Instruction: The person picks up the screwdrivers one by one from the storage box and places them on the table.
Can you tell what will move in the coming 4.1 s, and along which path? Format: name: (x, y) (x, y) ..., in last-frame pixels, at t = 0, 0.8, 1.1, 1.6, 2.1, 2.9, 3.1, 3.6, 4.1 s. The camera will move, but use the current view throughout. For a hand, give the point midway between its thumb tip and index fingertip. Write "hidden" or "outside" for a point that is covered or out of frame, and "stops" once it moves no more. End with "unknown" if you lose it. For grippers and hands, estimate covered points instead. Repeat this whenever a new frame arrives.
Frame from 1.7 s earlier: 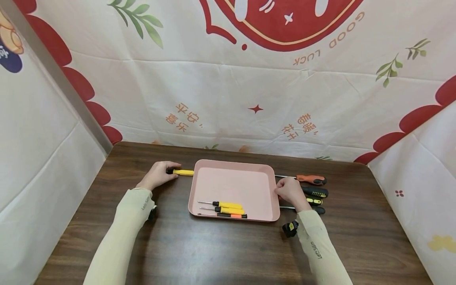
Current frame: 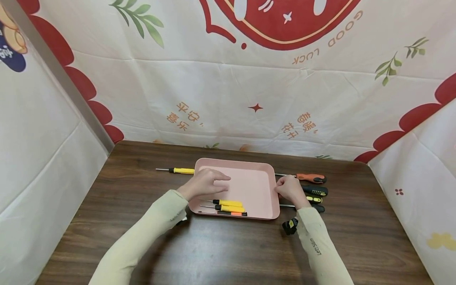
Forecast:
yellow-handled screwdriver: (224, 203) (224, 203) (224, 203) (225, 202) (223, 201) (222, 196) (220, 192) (217, 186) (210, 181)
left hand: (236, 184) (234, 194) (234, 198) (233, 200) (230, 202) (229, 197) (229, 193) (225, 187) (218, 182)

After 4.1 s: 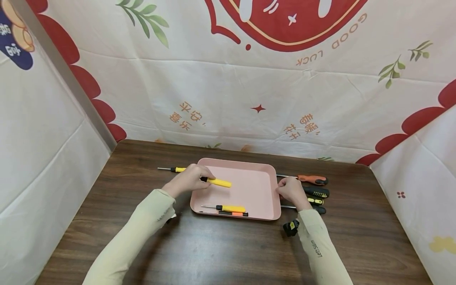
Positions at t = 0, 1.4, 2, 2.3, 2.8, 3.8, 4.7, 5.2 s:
yellow-handled screwdriver: (212, 180) (180, 174) (175, 175) stops
left hand: (220, 182) (187, 175) (182, 176) (183, 178) (184, 178) (186, 177) (186, 177) (188, 170)

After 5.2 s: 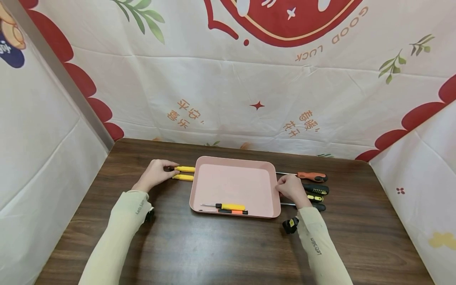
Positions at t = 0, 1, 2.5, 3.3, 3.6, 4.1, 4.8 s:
yellow-handled screwdriver: (225, 207) (225, 207) (225, 206) (225, 206) (225, 205) (225, 202) (221, 194)
left hand: (187, 169) (229, 187) (231, 207) (231, 207) (231, 206) (231, 203) (227, 195)

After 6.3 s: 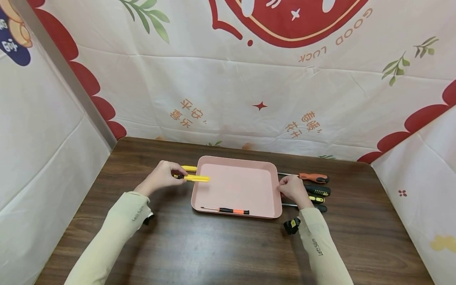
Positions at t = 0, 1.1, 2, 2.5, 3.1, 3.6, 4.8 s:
yellow-handled screwdriver: (188, 177) (173, 181) (174, 183) stops
left hand: (194, 179) (178, 182) (180, 184) (180, 184) (180, 183) (181, 184) (218, 182)

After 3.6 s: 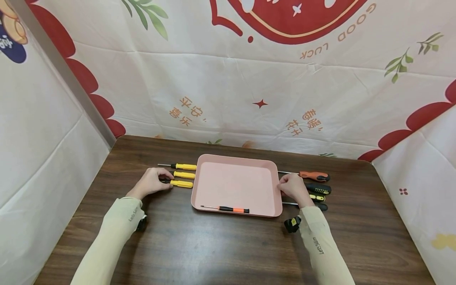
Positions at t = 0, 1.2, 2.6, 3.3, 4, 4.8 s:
black and orange precision screwdriver: (227, 209) (227, 209) (229, 209) (229, 207) (229, 206) (225, 195)
left hand: (181, 183) (218, 181) (235, 206) (232, 208) (233, 208) (231, 196)

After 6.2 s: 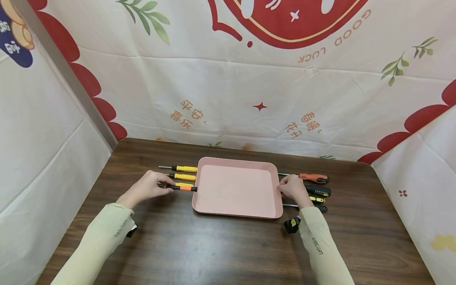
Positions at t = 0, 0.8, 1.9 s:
black and orange precision screwdriver: (175, 187) (168, 193) (171, 194)
left hand: (181, 188) (174, 195) (178, 195)

